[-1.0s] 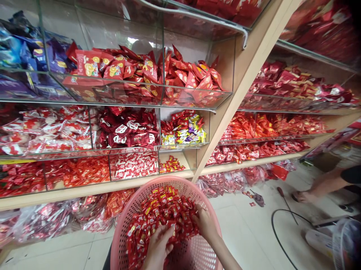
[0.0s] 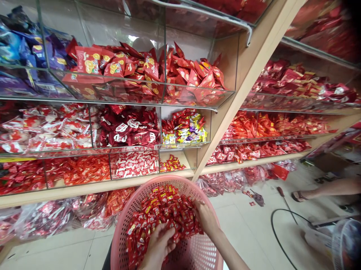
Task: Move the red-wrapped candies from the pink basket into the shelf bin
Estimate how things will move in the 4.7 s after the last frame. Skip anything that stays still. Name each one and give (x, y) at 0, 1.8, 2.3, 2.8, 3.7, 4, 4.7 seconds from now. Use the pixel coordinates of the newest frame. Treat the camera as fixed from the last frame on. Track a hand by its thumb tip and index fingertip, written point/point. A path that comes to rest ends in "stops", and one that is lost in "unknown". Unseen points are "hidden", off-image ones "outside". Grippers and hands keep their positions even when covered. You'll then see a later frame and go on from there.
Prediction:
small red-wrapped candy: hidden hidden hidden (180, 123) (173, 172) (174, 172) (172, 179)
right hand: (196, 208)/(192, 208) (193, 134)/(190, 133) (182, 122)/(182, 120) (180, 124)/(181, 122) (180, 173)/(181, 180) (182, 177)/(181, 182) (176, 184)/(179, 170)

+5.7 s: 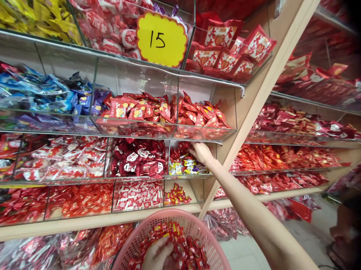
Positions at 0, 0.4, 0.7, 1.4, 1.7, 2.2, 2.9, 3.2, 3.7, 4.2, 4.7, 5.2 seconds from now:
small red-wrapped candy: (171, 210) (168, 208) (165, 210) (162, 218) (160, 219) (161, 219) (162, 219) (165, 217) (177, 231) (157, 238) (155, 239) hidden
small red-wrapped candy: hidden (175, 194) (172, 213) (168, 225) (167, 227) (168, 228) (169, 226) (172, 224) hidden hidden hidden hidden
small red-wrapped candy: hidden hidden hidden hidden hidden hidden hidden (200, 186) (188, 228) hidden hidden hidden
left hand: (175, 241)/(170, 238) (163, 212)/(161, 207) (170, 212)/(166, 206) (166, 219)/(163, 218) (165, 223)/(164, 221) (167, 223)/(164, 222) (167, 221)/(163, 222) (169, 219)/(168, 218) (183, 237)/(186, 229) (160, 241)/(157, 238) (157, 247)/(154, 243) (176, 254)/(171, 257)
right hand: (190, 150)/(189, 144) (176, 200)/(173, 187) (169, 219)/(166, 204) (206, 153)/(204, 154) (203, 151)/(201, 151) (204, 152)/(201, 152) (211, 155)/(210, 156) (200, 188)/(199, 187) (186, 234)/(181, 232) (201, 249)/(208, 254) (200, 262)/(197, 260) (198, 258)/(194, 258)

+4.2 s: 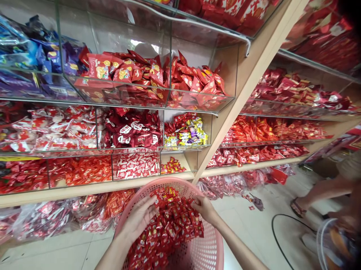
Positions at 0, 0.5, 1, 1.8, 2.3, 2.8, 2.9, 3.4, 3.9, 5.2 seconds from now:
left hand: (157, 199)/(153, 197) (154, 203)/(151, 201) (171, 207)/(167, 210) (167, 197)/(163, 197) (140, 219)/(137, 215) (175, 220)/(173, 221) (176, 221)/(175, 221) (176, 217)/(177, 216) (179, 200)/(181, 200) (108, 224)/(112, 216)
right hand: (191, 203)/(197, 206) (190, 212)/(188, 211) (189, 210)/(186, 210) (190, 209)/(187, 213) (184, 210)/(182, 213) (194, 210)/(191, 210) (196, 211)/(192, 211) (194, 211)/(191, 211) (198, 214)/(194, 214) (170, 129)/(172, 122)

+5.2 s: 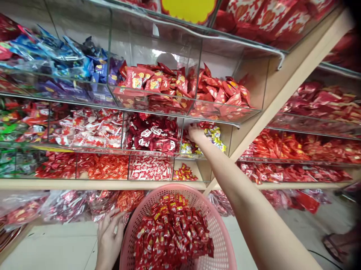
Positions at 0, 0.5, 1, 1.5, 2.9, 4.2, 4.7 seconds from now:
red-wrapped candy packet: hidden hidden hidden (190, 126) (174, 192) hidden hidden
left hand: (122, 221)/(125, 214) (127, 223)/(132, 216) (126, 222)/(131, 216) (127, 222)/(131, 216) (166, 194)/(164, 191) (159, 216)/(155, 212) (160, 220)/(160, 215)
right hand: (187, 136)/(189, 129) (187, 133)/(187, 131) (188, 133)/(187, 130) (188, 128)/(188, 127) (183, 195)/(181, 190) (178, 214)/(179, 206) (178, 218)/(177, 211)

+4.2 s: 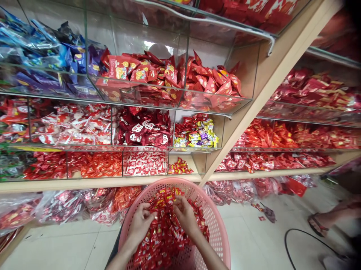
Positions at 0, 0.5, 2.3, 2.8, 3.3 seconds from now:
left hand: (155, 210)/(151, 206) (157, 213)/(157, 209) (152, 211)/(153, 199) (150, 213)/(153, 202) (147, 207)/(151, 205)
right hand: (174, 206)/(175, 199) (174, 210)/(173, 203) (159, 223)/(158, 220) (176, 180)/(175, 181) (192, 157)/(190, 160)

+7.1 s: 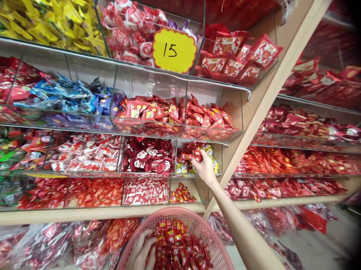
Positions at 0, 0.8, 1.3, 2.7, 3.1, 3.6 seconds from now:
few red-wrapped candies: (192, 156) (179, 220) (170, 233) hidden hidden hidden
left hand: (153, 249)/(157, 242) (162, 212)/(162, 210) (168, 237)/(167, 234) (142, 253)/(140, 252) (144, 255)/(141, 255) (154, 254)/(153, 256)
right hand: (193, 157)/(193, 154) (176, 221)/(176, 219) (170, 237)/(170, 229) (175, 259)/(174, 256) (172, 252)/(172, 255) (167, 244)/(165, 251)

